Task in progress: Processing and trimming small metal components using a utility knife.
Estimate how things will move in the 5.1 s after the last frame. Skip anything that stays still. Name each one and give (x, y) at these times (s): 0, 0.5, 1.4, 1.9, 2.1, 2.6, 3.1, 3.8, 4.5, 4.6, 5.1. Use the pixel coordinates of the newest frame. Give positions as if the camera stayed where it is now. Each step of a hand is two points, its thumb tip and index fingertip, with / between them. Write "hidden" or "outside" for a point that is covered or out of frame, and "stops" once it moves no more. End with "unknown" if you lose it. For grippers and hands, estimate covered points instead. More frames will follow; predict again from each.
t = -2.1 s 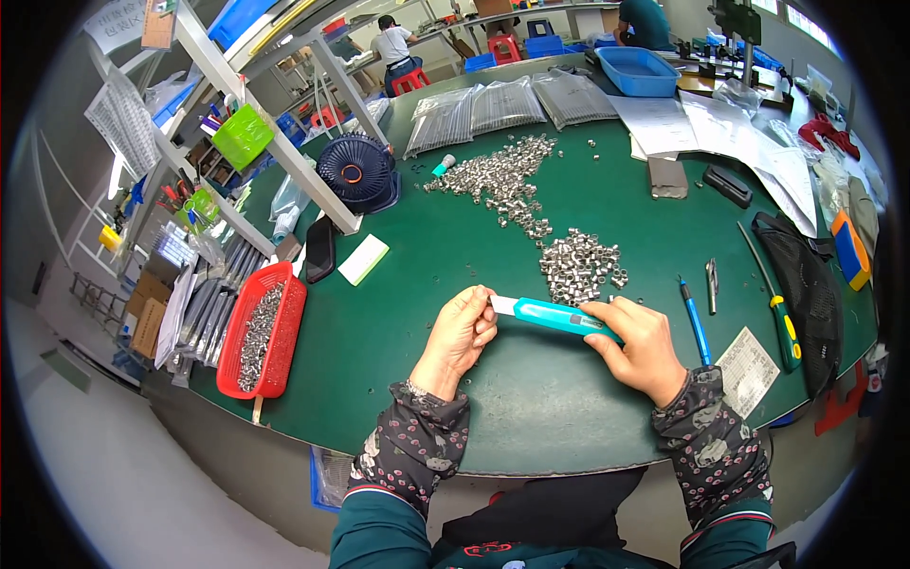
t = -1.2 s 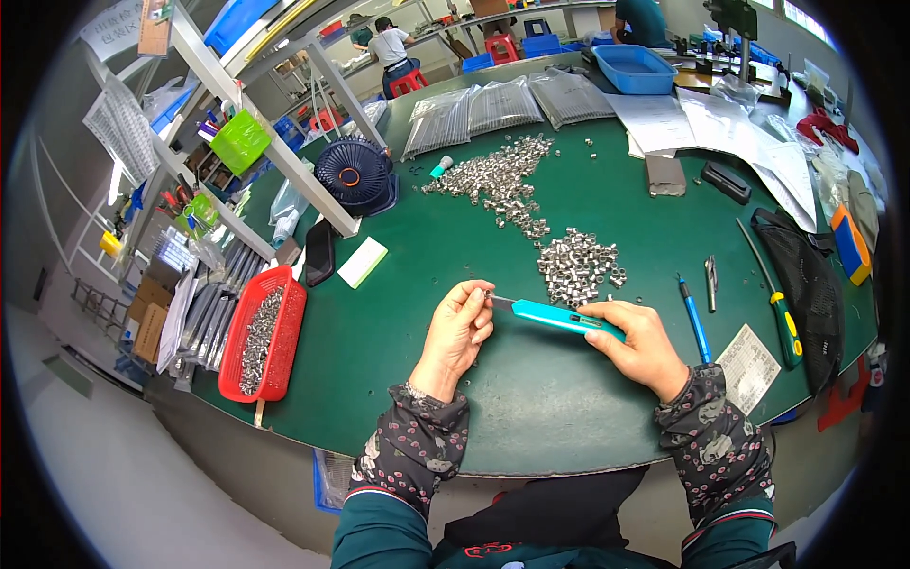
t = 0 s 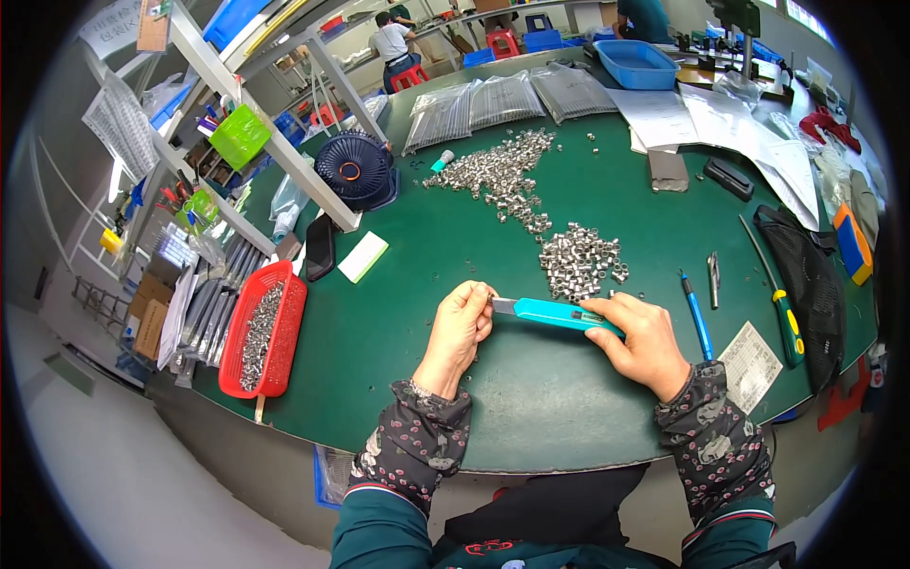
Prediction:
teal utility knife: (560, 316) (560, 316) (559, 320) (559, 314) (565, 312) (561, 317) (564, 305) (574, 267) (582, 258) (583, 258) (581, 271)
small silver metal component: (492, 297) (490, 301) (488, 309) (491, 310) (489, 293) (493, 292) (492, 291) (474, 285) hidden hidden hidden
left hand: (481, 282)/(491, 297) (479, 280)/(490, 303) (484, 283)/(484, 311) (492, 288)/(484, 315) (477, 282)/(487, 296) (484, 288)/(486, 282) (481, 287)/(487, 286) (465, 284)/(466, 281) (543, 299)/(543, 290) (548, 301)/(544, 293) (461, 289)/(461, 285)
right hand: (590, 334)/(590, 307) (590, 334)/(589, 307) (593, 338)/(588, 308) (607, 328)/(594, 301) (597, 334)/(595, 301) (590, 334)/(587, 310) (597, 330)/(595, 299) (617, 308)/(608, 274) (620, 300)/(620, 260) (621, 299)/(621, 260) (612, 307)/(615, 269)

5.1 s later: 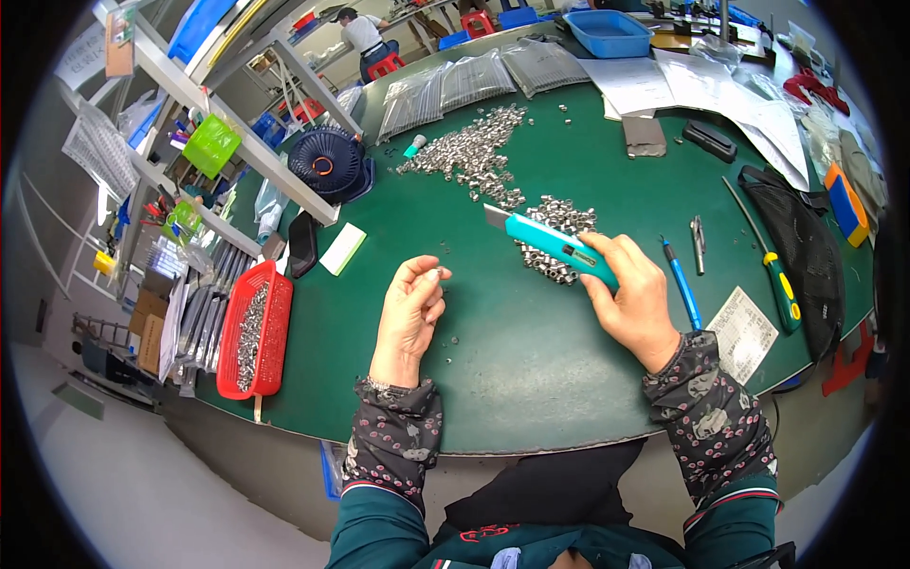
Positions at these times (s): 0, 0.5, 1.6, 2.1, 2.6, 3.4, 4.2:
teal utility knife: (553, 245) (546, 244) (506, 300) (505, 295) (503, 296) (516, 262) (509, 291)
small silver metal component: (441, 273) (407, 263) (434, 278) (439, 280) (437, 284) (423, 284) (429, 273)
left hand: (436, 272)/(435, 269) (398, 267)/(401, 258) (422, 273)/(426, 271) (428, 272)/(439, 276) (428, 272)/(438, 282) (410, 266)/(427, 290) (418, 274)/(426, 268)
right hand: (590, 280)/(588, 240) (575, 284)/(575, 247) (537, 318)/(531, 294) (540, 316)/(535, 286) (542, 317)/(535, 283) (558, 293)/(553, 264) (540, 314)/(542, 287)

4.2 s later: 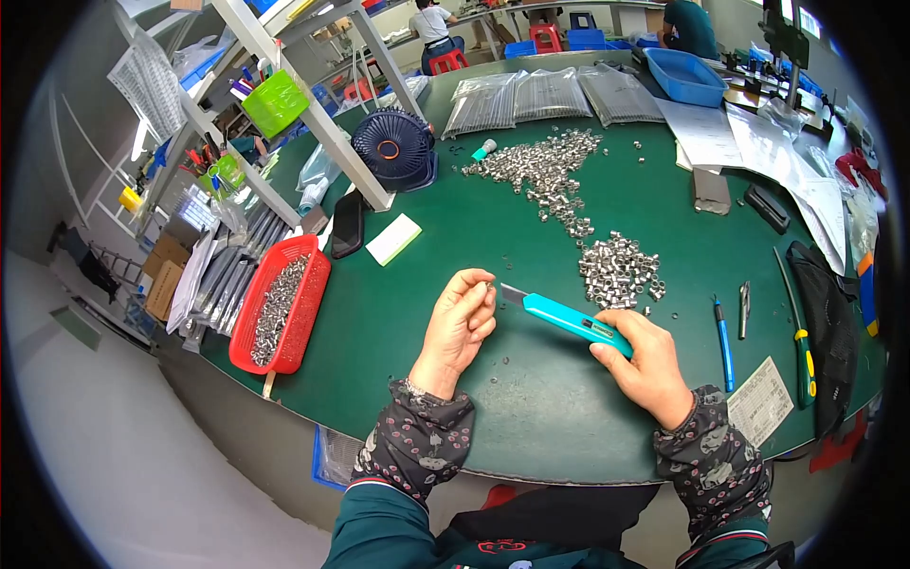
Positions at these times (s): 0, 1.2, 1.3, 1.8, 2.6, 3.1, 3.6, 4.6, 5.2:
teal utility knife: (569, 320) (582, 297) (581, 303) (579, 305) (563, 326) (564, 326) (560, 329) (579, 303) (576, 319)
small silver metal component: (489, 284) (493, 295) (490, 289) (491, 286) (495, 297) (494, 301) (490, 305) (482, 297) (488, 290)
left hand: (478, 283)/(487, 279) (482, 284)/(496, 292) (481, 281)/(494, 288) (482, 284)/(491, 272) (485, 285)/(496, 294) (484, 280)/(498, 299) (484, 281)/(490, 310) (475, 276)/(486, 302) (477, 283)/(490, 280)
right hand: (594, 349)/(601, 323) (614, 334)/(622, 303) (616, 333)/(618, 299) (608, 337)/(613, 304) (594, 350)/(592, 323) (597, 350)/(595, 321) (597, 353)/(594, 321) (618, 332)/(614, 298) (599, 344)/(608, 320)

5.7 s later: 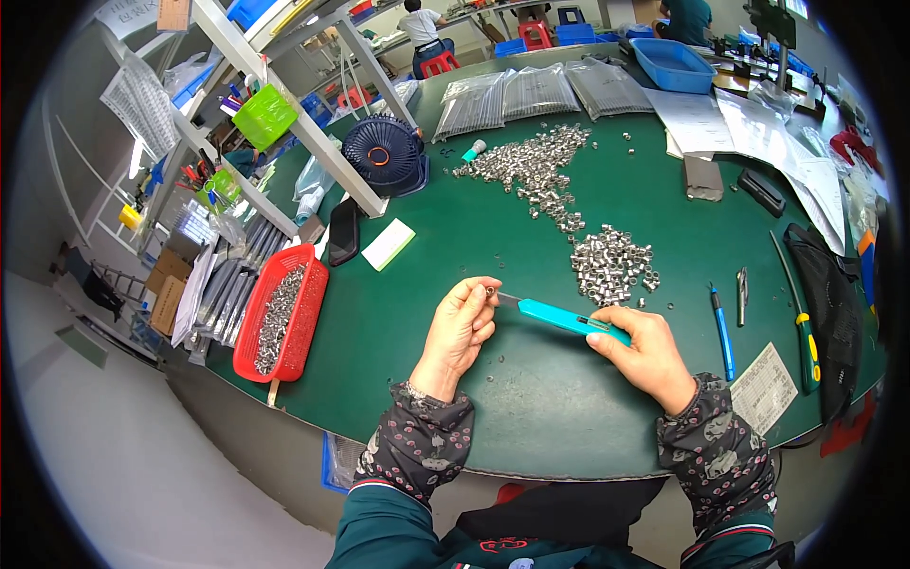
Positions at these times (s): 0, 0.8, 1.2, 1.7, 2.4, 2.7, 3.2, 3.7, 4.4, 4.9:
teal utility knife: (566, 320) (557, 321) (570, 312) (566, 317) (565, 320) (618, 245) (620, 244) (612, 255) (568, 320) (568, 318)
small silver metal component: (491, 292) (490, 301) (491, 294) (488, 289) (495, 303) (480, 310) hidden hidden hidden hidden
small silver metal component: hidden hidden hidden hidden hidden hidden hidden (567, 300) (495, 293) (499, 294)
left hand: (479, 285)/(493, 283) (485, 291)/(500, 297) (480, 287)/(493, 284) (478, 286)/(487, 281) (491, 299)/(499, 299) (472, 286)/(483, 295) (598, 317)/(601, 304) (564, 298)/(561, 296) (486, 292)/(496, 284) (494, 290)/(500, 285)
right hand: (590, 340)/(592, 325) (595, 348)/(596, 319) (596, 337)/(603, 312) (590, 342)/(597, 316) (597, 340)/(603, 310) (635, 284)/(650, 259) (635, 282)/(651, 257) (628, 287)/(642, 264) (589, 342)/(595, 321) (593, 341)/(601, 319)

